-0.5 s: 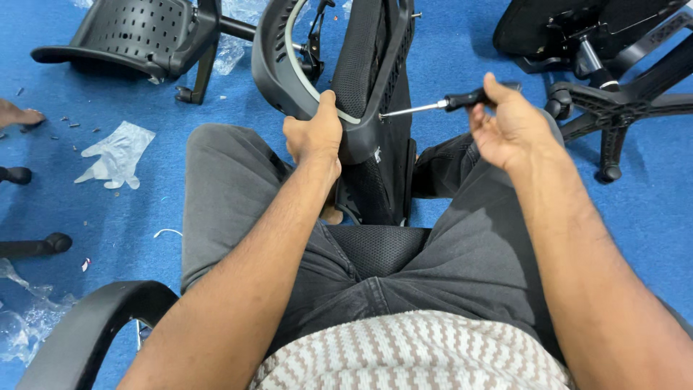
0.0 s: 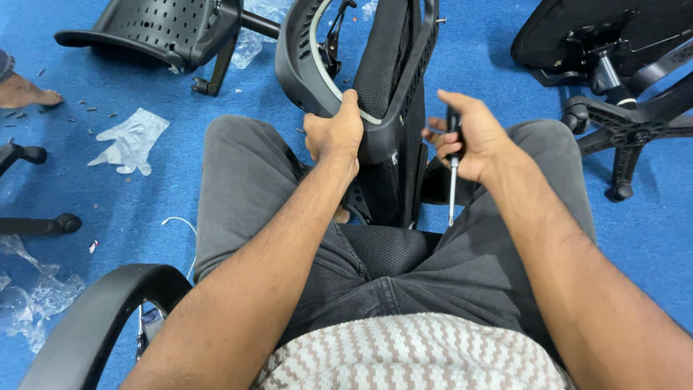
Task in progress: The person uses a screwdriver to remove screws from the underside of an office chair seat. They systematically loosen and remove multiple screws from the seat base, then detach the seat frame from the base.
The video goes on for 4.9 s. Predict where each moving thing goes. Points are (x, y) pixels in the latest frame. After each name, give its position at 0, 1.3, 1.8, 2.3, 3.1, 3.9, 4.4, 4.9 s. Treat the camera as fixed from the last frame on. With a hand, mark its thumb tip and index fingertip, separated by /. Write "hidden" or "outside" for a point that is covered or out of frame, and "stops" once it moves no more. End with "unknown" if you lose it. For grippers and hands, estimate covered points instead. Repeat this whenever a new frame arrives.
black-handled screwdriver: (454, 155) (452, 162) (446, 167) (435, 163) (428, 162) (432, 162) (430, 144) (418, 143)
black loop armrest with grey trim: (352, 74) (382, 78) (379, 80) (358, 80) (370, 77) (368, 76) (361, 73) (351, 70)
left hand: (355, 94)/(325, 115) (386, 86)/(349, 95) (385, 89)/(333, 101) (372, 91)/(325, 108) (370, 89)/(340, 98) (367, 88)/(338, 99) (354, 87)/(327, 107) (420, 149)/(342, 70)
right hand: (443, 92)/(439, 121) (417, 114)/(426, 135) (415, 119)/(425, 138) (410, 111)/(420, 131) (413, 109)/(415, 123) (414, 102)/(415, 127) (405, 88)/(413, 116) (399, 83)/(399, 108)

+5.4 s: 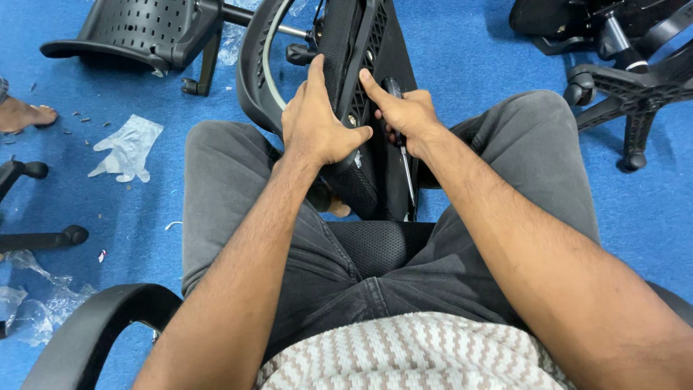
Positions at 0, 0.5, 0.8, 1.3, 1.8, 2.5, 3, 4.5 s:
black-handled screwdriver: (401, 141) (409, 145) (410, 140) (430, 91) (419, 42) (449, 59) (437, 155) (443, 161)
black loop armrest with grey trim: (309, 67) (314, 80) (313, 92) (305, 89) (308, 84) (306, 83) (288, 51) (309, 51)
black padded chair seat: (374, 108) (374, 108) (374, 108) (366, 108) (361, 98) (360, 105) (341, 102) (351, 102)
left hand: (368, 135)/(312, 56) (389, 140)/(329, 63) (319, 68)/(225, 70) (378, 131)/(314, 66) (382, 133)/(320, 68) (378, 119)/(308, 75) (335, 48)/(329, 40) (346, 48)/(328, 30)
right hand: (363, 78)/(380, 113) (365, 76)/(380, 101) (366, 86)/(383, 111) (398, 36)/(408, 59) (392, 0)/(402, 9) (433, 14)/(436, 27) (417, 132)/(419, 136) (439, 127)/(436, 137)

